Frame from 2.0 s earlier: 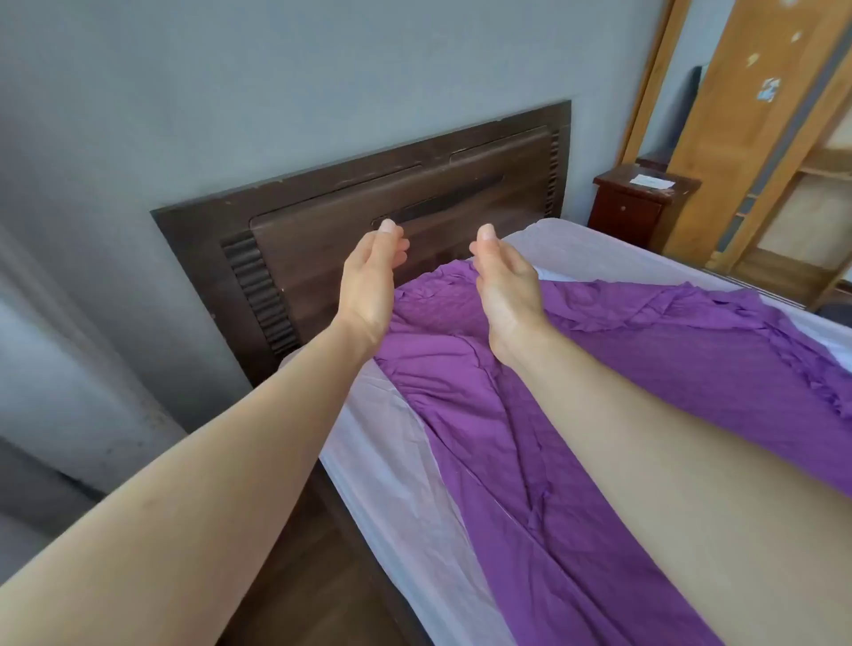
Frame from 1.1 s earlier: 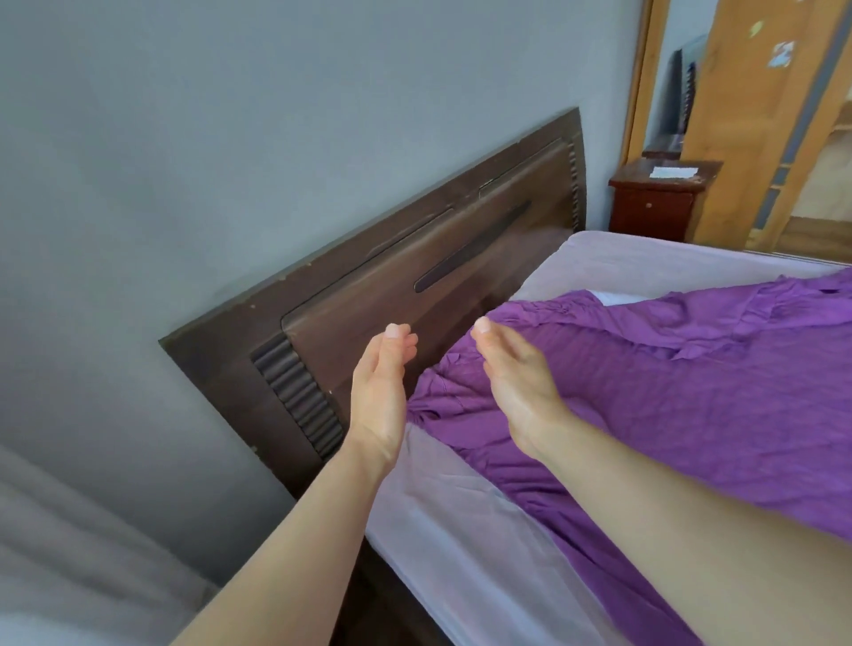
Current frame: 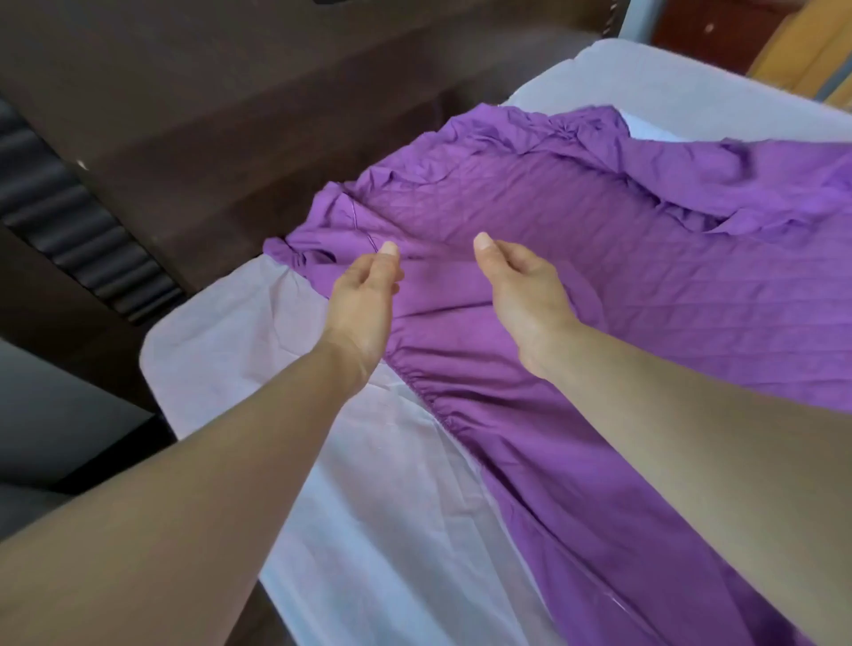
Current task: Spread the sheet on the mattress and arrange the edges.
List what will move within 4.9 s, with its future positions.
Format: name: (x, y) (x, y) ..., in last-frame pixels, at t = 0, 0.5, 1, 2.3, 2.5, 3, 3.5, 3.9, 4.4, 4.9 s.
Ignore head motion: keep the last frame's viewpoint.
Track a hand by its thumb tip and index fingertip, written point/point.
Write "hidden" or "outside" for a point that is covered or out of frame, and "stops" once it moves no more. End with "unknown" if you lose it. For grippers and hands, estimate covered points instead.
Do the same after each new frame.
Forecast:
purple quilted fitted sheet: (666, 306) (666, 306) (531, 305) (386, 321) (381, 322) (387, 332) (440, 366) (480, 416) (552, 512) (640, 617)
left hand: (388, 243)/(409, 256) (418, 283)/(429, 298) (319, 309)/(323, 300) (94, 371)/(91, 370) (119, 370)/(110, 356) (149, 417)/(130, 389) (264, 501)/(286, 452) (377, 639)/(373, 598) outside outside
right hand: (479, 237)/(477, 264) (509, 285)/(560, 246) (317, 395)/(319, 385) (185, 508)/(177, 507) (190, 478)/(183, 467) (234, 549)/(224, 526) (284, 549)/(284, 541) outside/(416, 632) outside outside

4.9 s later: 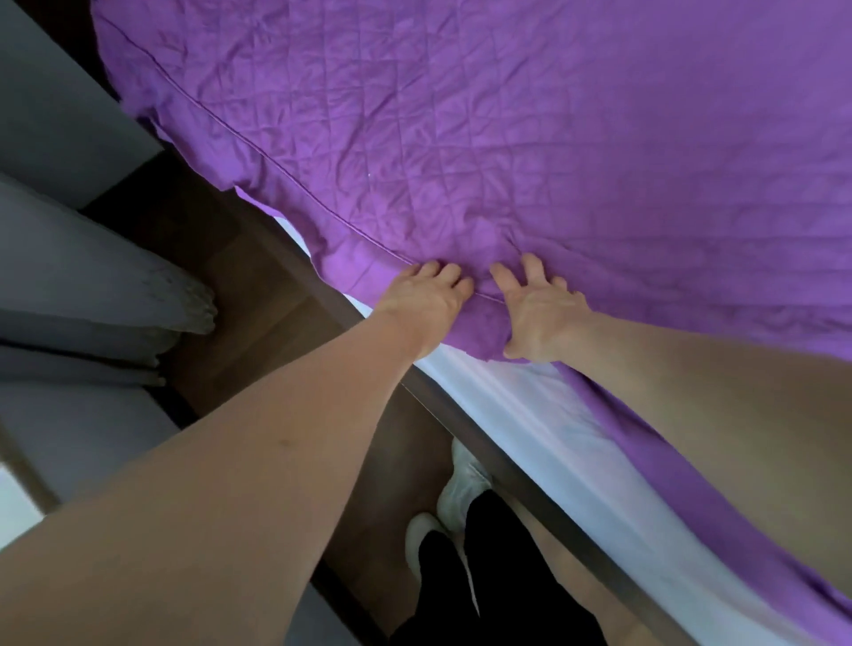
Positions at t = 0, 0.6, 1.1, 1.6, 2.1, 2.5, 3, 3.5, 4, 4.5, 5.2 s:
purple quilted fitted sheet: (559, 166) (636, 234) (730, 293) (822, 383) outside outside outside outside outside outside outside
left hand: (445, 314)/(473, 268) (464, 357)/(484, 341) (601, 431)/(616, 403) (604, 483)/(613, 454) (725, 599)/(746, 542) (786, 610)/(775, 570) outside outside outside outside outside
right hand: (507, 347)/(497, 263) (518, 392)/(535, 403) (653, 480)/(653, 440) outside (780, 606)/(764, 592) outside/(850, 595) outside outside outside outside outside

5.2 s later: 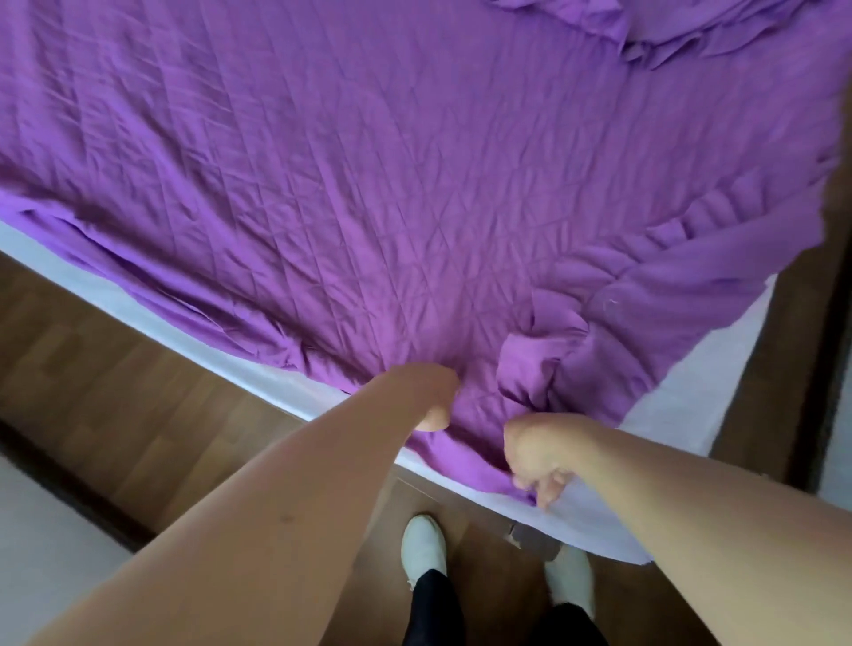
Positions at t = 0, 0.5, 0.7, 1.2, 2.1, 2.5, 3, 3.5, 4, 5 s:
purple quilted fitted sheet: (399, 180) (462, 215) (494, 229) (543, 243) (541, 255) (511, 263) (517, 241) (618, 181) (601, 144) (712, 25)
left hand: (431, 402)/(446, 394) (572, 408)/(562, 353) (602, 469)/(599, 445) (677, 524)/(682, 486) (471, 444)/(477, 425) (450, 454)/(466, 448) (566, 493)/(566, 465) (742, 383)/(725, 377) (724, 309)/(720, 275) (806, 83)/(779, 66)
right hand: (517, 468)/(522, 466) (568, 370)/(538, 317) (601, 416)/(582, 388) (744, 536)/(730, 525) (586, 510)/(575, 494) (546, 520)/(513, 481) (671, 437)/(652, 396) (819, 381)/(792, 366) (782, 285)/(761, 260) outside

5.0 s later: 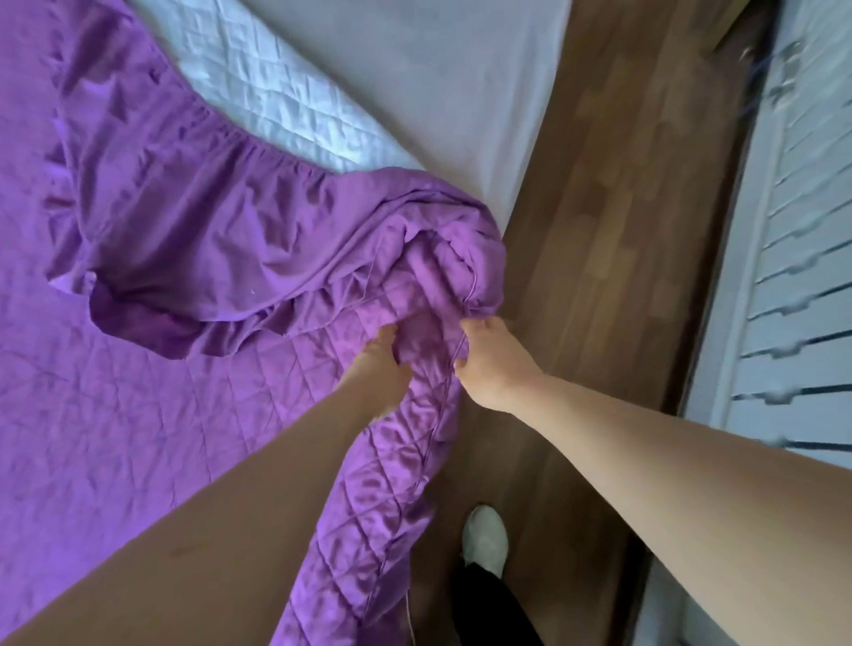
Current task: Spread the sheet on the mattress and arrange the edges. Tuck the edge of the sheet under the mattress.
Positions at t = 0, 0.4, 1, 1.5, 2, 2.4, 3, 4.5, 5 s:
purple quilted fitted sheet: (200, 366) (220, 316) (228, 216) (314, 41) (352, 1) outside outside outside outside
left hand: (402, 364)/(394, 324) (386, 270)/(373, 262) (289, 168)/(266, 156) (529, 45)/(540, 16) (542, 48)/(543, 45) (580, 14)/(584, 25) outside outside outside
right hand: (461, 356)/(462, 323) (459, 273)/(460, 235) (432, 170)/(432, 176) (549, 74)/(539, 85) (546, 4)/(561, 31) outside outside outside outside

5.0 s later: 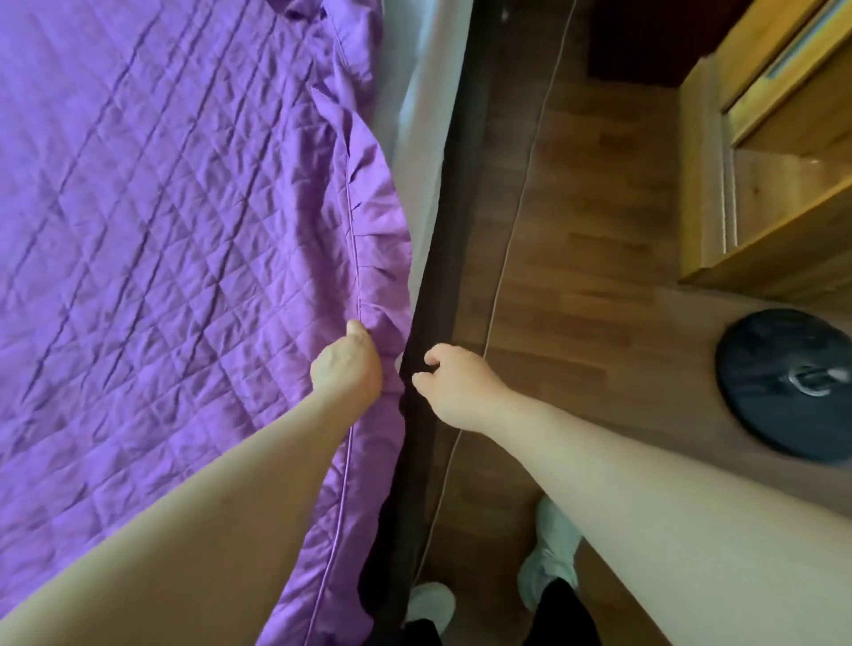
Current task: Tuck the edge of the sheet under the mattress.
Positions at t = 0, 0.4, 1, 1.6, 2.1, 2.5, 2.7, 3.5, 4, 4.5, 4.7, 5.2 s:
purple quilted fitted sheet: (166, 266) (181, 231) (181, 118) (217, 59) outside outside outside outside outside outside outside outside
left hand: (357, 350)/(354, 339) (402, 324)/(386, 328) (407, 128)/(366, 151) (450, 134)/(464, 133) (415, 32)/(420, 23) outside outside/(371, 22) outside outside outside outside outside
right hand: (417, 368)/(423, 361) (481, 290)/(483, 291) (429, 127)/(426, 126) (424, 88)/(440, 89) outside/(454, 22) outside outside outside outside outside outside outside

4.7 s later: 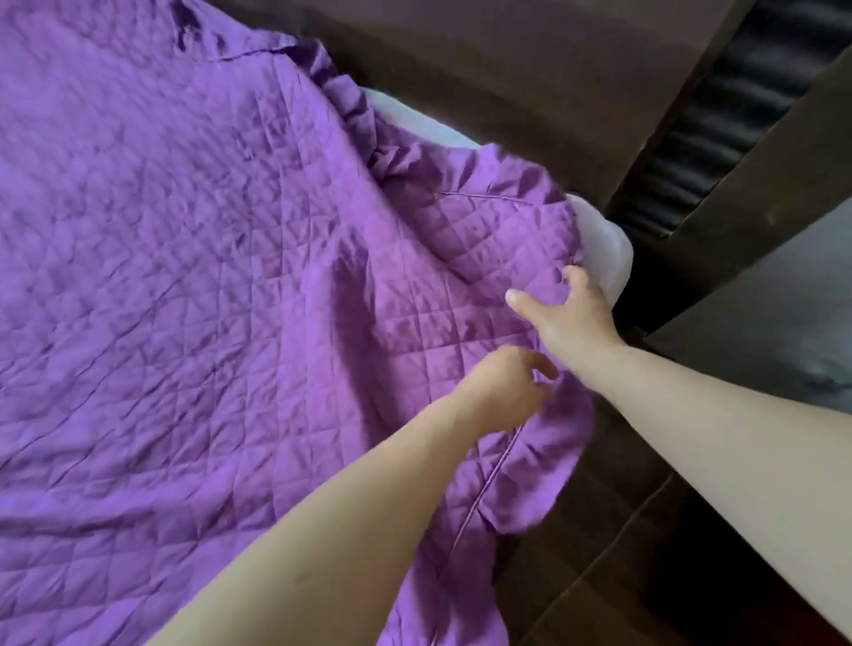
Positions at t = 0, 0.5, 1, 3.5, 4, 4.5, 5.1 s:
purple quilted fitted sheet: (233, 320) (289, 269) (308, 232) (458, 211) (467, 230) (461, 229) (453, 282)
left hand: (538, 382)/(551, 371) (478, 291)/(481, 278) (504, 238)/(477, 229) (677, 202)/(686, 183) (653, 251)/(654, 248) (645, 264)/(645, 264) (587, 369)/(588, 344)
right hand: (513, 287)/(566, 266) (538, 244)/(583, 221) (519, 215)/(525, 212) (649, 252)/(641, 236) (629, 286)/(619, 282) (600, 300)/(599, 310) (565, 366)/(561, 353)

